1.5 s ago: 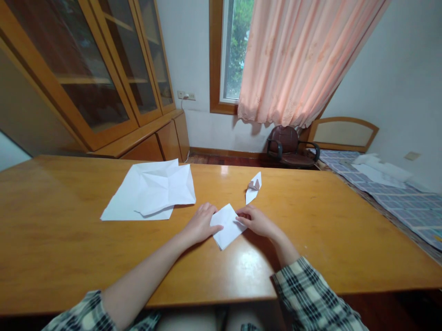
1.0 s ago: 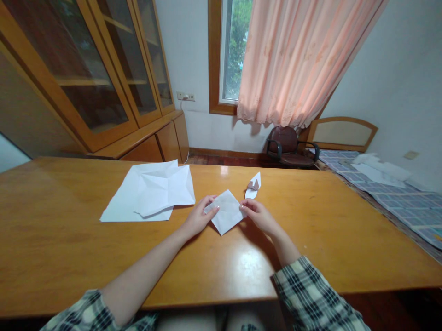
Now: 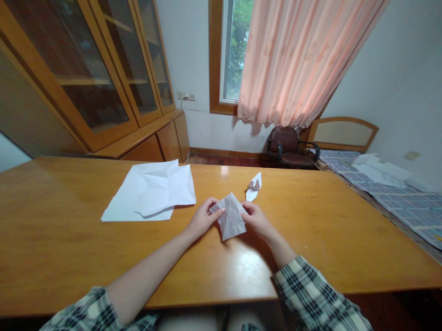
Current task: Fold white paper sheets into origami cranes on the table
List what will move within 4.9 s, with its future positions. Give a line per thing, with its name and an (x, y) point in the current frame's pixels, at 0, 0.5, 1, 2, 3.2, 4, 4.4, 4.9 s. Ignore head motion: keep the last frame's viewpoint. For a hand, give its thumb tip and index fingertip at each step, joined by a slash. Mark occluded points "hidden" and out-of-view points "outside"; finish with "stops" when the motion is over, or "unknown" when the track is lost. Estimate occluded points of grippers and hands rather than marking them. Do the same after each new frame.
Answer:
white folded origami square base: (231, 217) (232, 210) (234, 208) (226, 208) (225, 203) (228, 204) (226, 208) (225, 215)
left hand: (224, 210)/(220, 207) (228, 214)/(232, 206) (219, 207)/(230, 212) (221, 205)/(216, 193) (214, 199)/(213, 197) (225, 210)/(222, 199) (217, 202)/(217, 197) (220, 210)/(221, 196)
right hand: (235, 213)/(235, 213) (233, 209)/(233, 209) (236, 205)/(236, 205) (239, 204)/(238, 208) (232, 220)/(235, 222) (240, 204)/(244, 205) (231, 224)/(229, 222) (233, 215)/(239, 215)

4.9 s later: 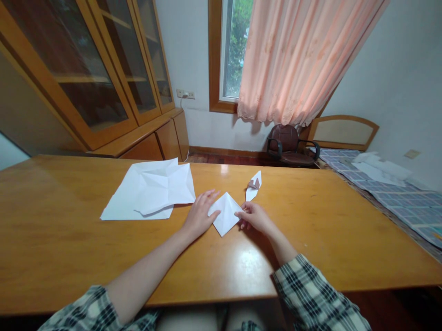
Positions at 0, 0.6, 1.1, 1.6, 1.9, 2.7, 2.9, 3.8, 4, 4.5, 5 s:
left hand: (220, 209)/(221, 194) (222, 222)/(228, 211) (225, 235)/(229, 211) (223, 233)/(228, 210) (221, 235)/(226, 209) (218, 237)/(225, 207) (219, 237)/(225, 206) (223, 238)/(227, 212) (229, 228)/(222, 211) (220, 222)/(225, 212) (224, 222)/(223, 218)
right hand: (233, 214)/(239, 214) (238, 219)/(236, 217) (229, 210)/(232, 212) (227, 209)/(231, 210) (225, 209)/(229, 210) (225, 209)/(228, 210) (226, 209)/(229, 210) (246, 214)/(236, 214) (241, 215)/(232, 216) (232, 210)/(225, 204) (234, 226)/(230, 216)

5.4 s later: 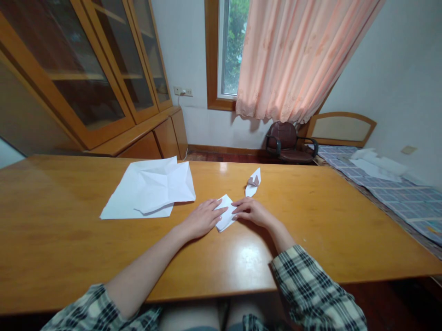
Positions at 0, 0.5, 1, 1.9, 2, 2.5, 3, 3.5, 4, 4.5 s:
left hand: (222, 218)/(228, 209) (223, 230)/(228, 210) (223, 231)/(229, 210) (225, 236)/(224, 205) (227, 231)/(225, 206) (231, 227)/(227, 206) (231, 227)/(230, 208) (228, 234)/(227, 206) (222, 228)/(226, 204) (211, 208)/(215, 208)
right hand: (234, 217)/(233, 214) (232, 209)/(234, 210) (229, 207)/(234, 208) (224, 209)/(228, 207) (224, 209)/(228, 207) (228, 211)/(234, 203) (229, 213)/(239, 206) (235, 202)/(240, 201) (230, 216)/(228, 211) (230, 216)/(229, 212)

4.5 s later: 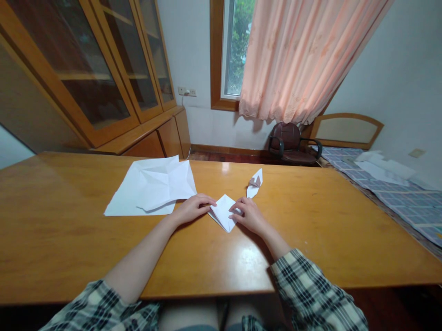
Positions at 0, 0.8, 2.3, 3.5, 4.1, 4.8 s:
left hand: (212, 207)/(216, 207) (223, 207)/(224, 208) (219, 211)/(225, 197) (219, 215)/(217, 218) (213, 214)/(215, 216) (212, 209)/(219, 203)
right hand: (231, 216)/(230, 212) (231, 216)/(231, 214) (238, 212)/(227, 197) (244, 212)/(236, 210) (240, 209)/(236, 207) (238, 208)/(235, 206)

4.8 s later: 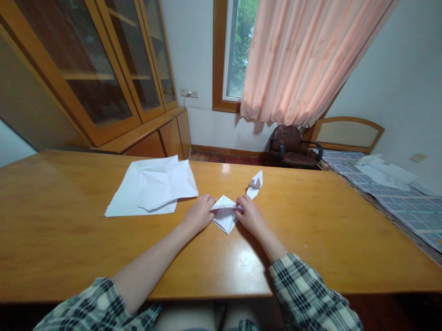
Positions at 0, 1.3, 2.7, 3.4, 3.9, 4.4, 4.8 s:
white folded origami square base: (225, 214) (227, 209) (225, 225) stops
left hand: (212, 210)/(218, 205) (218, 202)/(220, 203) (225, 205)/(223, 210) stops
right hand: (237, 210)/(235, 207) (237, 203)/(236, 201) (232, 208)/(240, 214) (230, 194)/(225, 193) (232, 191)/(228, 190) (235, 206)/(238, 212) (236, 206)/(234, 207)

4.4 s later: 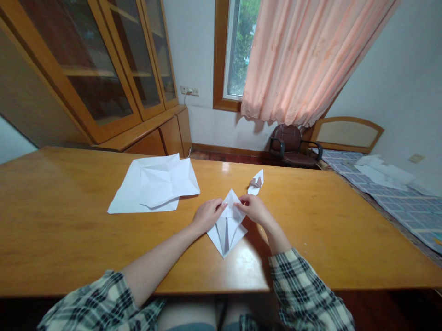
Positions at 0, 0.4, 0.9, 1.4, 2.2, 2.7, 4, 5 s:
white folded origami square base: (228, 224) (228, 224) (227, 224) (227, 224) (226, 227) (226, 228) (224, 234) (227, 219)
left hand: (227, 204)/(222, 212) (227, 203)/(224, 211) (226, 202)/(225, 210) (226, 203)/(225, 210) (222, 210)/(227, 193) (223, 222)/(227, 193) (214, 222)/(221, 223) (219, 209)/(225, 209)
right hand: (236, 204)/(239, 210) (238, 204)/(236, 205) (242, 203)/(239, 211) (229, 212)/(236, 210) (228, 214)/(236, 215) (229, 217)/(235, 216) (237, 227)/(229, 226) (235, 212)/(230, 211)

